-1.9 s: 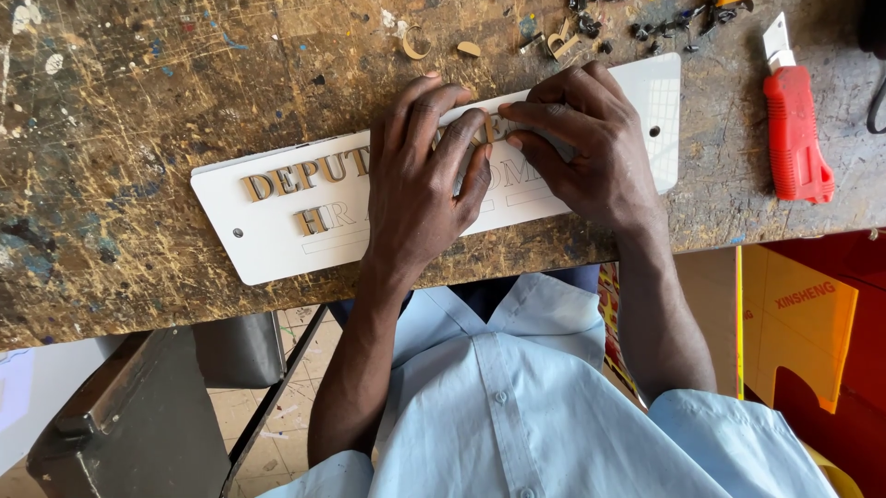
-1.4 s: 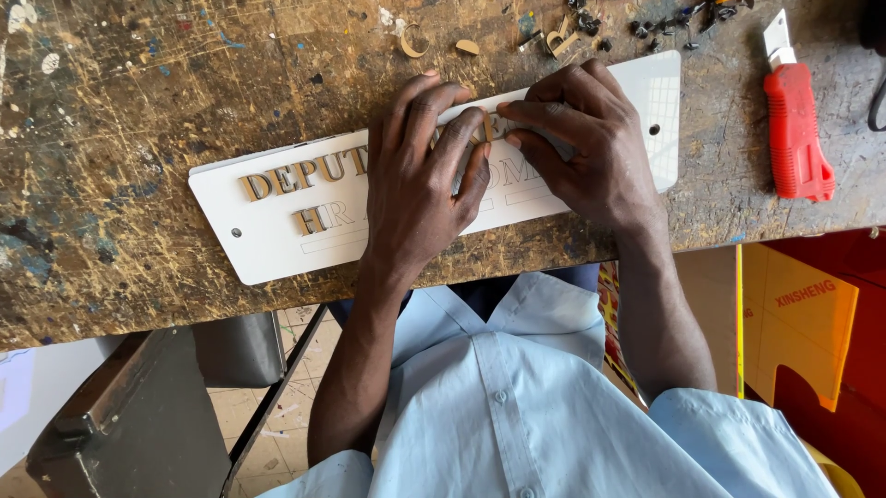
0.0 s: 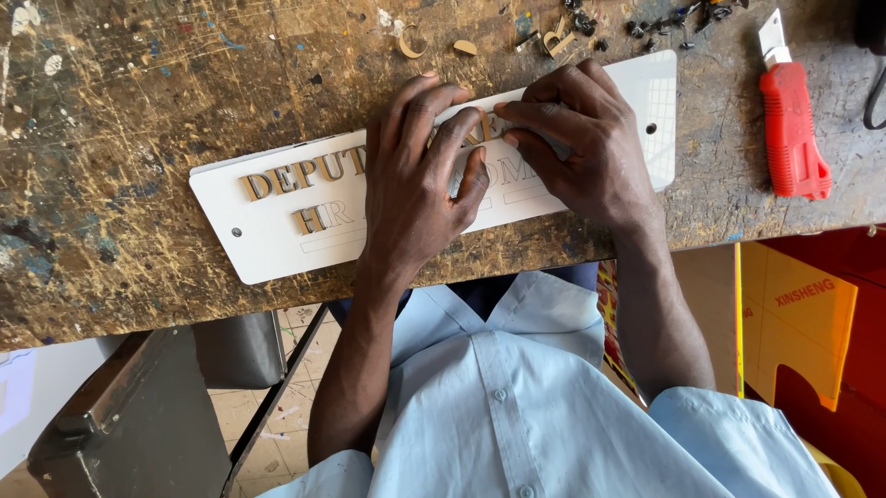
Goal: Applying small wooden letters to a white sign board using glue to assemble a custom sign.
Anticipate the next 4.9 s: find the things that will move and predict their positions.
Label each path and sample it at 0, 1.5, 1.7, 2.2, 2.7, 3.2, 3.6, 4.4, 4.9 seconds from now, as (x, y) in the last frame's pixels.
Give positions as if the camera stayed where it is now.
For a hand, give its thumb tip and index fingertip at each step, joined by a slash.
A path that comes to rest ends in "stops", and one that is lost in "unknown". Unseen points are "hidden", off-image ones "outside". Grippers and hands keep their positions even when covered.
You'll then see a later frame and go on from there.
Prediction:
right hand: (504, 126)/(497, 106) (504, 128)/(498, 106) (505, 129)/(499, 107) (505, 130)/(498, 105) (502, 130)/(496, 106) (513, 124)/(488, 123) (515, 130)/(487, 127) stops

